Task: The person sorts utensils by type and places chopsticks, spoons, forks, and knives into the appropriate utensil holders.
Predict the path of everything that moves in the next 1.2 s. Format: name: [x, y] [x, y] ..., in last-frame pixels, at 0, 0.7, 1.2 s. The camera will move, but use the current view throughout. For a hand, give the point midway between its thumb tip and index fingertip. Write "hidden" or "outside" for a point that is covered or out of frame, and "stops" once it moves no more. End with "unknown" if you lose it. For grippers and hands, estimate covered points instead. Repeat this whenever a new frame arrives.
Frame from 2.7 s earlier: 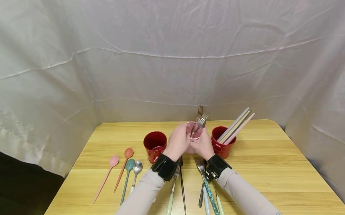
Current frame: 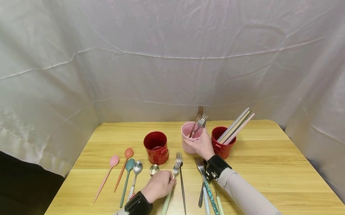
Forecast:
fork with pale green handle: [171, 187] [172, 171] [177, 155]
left hand: [175, 183] [177, 167] [181, 153]

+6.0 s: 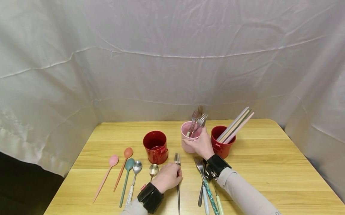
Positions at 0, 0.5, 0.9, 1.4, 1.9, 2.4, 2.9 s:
long dark metal fork: [178, 182] [177, 182] [178, 178] [178, 168] [177, 160] [179, 147] [180, 128]
left hand: [182, 177] [181, 177] [181, 172] [180, 163] [180, 154] [181, 143] [182, 126]

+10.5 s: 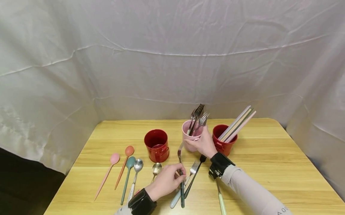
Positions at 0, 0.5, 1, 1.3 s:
fork with teal patterned handle: [181, 175] [179, 165] [179, 148] [182, 134]
left hand: [187, 176] [183, 166] [181, 149] [183, 138]

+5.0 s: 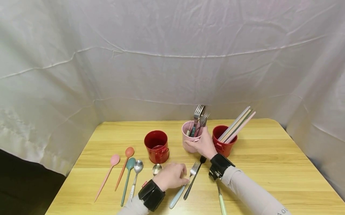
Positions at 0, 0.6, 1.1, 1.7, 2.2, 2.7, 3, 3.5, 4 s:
fork with light blue handle: [184, 186] [184, 187] [186, 188] [185, 188] [179, 185] [179, 182] [180, 176] [181, 164] [182, 150]
left hand: [189, 179] [189, 186] [189, 185] [188, 183] [184, 182] [182, 178] [184, 172] [184, 161] [184, 150]

